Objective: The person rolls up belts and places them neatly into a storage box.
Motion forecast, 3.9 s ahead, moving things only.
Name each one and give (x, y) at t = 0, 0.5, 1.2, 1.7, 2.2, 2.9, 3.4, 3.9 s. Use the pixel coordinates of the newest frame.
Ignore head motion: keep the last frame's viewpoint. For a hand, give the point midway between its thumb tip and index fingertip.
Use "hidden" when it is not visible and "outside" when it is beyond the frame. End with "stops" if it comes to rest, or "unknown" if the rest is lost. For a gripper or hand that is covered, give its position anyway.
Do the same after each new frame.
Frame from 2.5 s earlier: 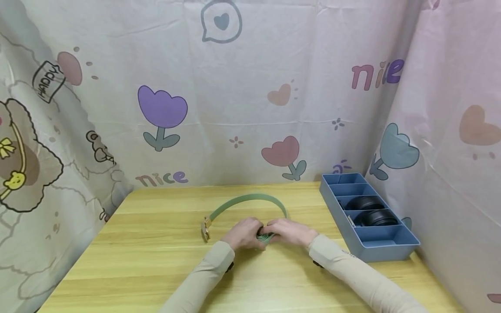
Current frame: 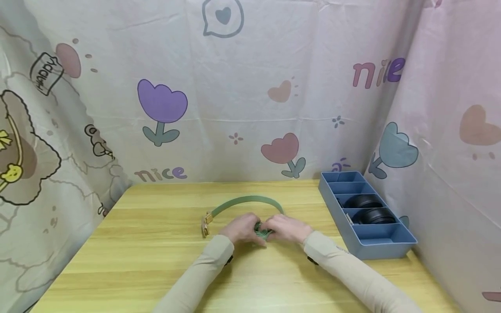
left hand: (257, 242) (259, 242) (258, 241) (258, 241) (260, 240) (263, 238) (262, 238) (229, 228)

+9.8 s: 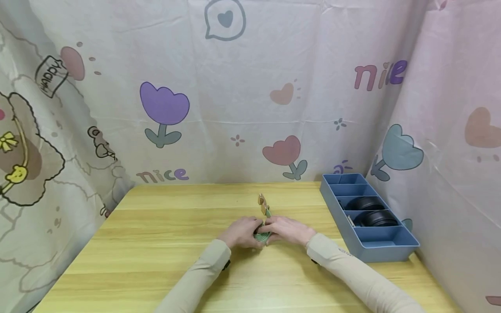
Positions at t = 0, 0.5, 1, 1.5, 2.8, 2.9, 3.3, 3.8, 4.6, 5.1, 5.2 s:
green belt with gold buckle: (262, 235) (262, 235) (263, 233) (264, 229) (265, 228) (265, 227) (265, 223) (265, 220) (297, 205) (340, 202) (352, 200)
left hand: (258, 242) (258, 242) (259, 242) (260, 238) (263, 234) (264, 233) (260, 228) (262, 221) (291, 209) (329, 217) (339, 228)
right hand: (257, 243) (257, 242) (258, 243) (257, 242) (261, 241) (262, 240) (262, 230) (259, 220) (287, 209) (333, 201) (346, 200)

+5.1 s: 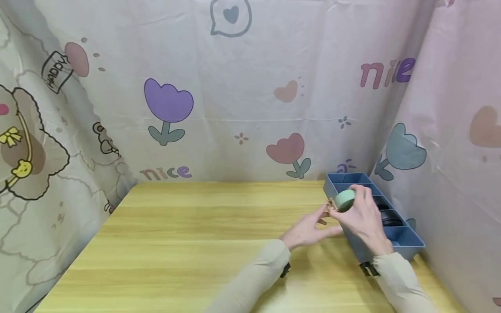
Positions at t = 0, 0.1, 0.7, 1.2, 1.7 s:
green belt with gold buckle: (344, 201) (357, 199) (385, 217) (379, 228) (378, 233)
left hand: (333, 216) (343, 227) (360, 254) (360, 257) unknown
right hand: (337, 200) (351, 199) (379, 215) (374, 228) (374, 233)

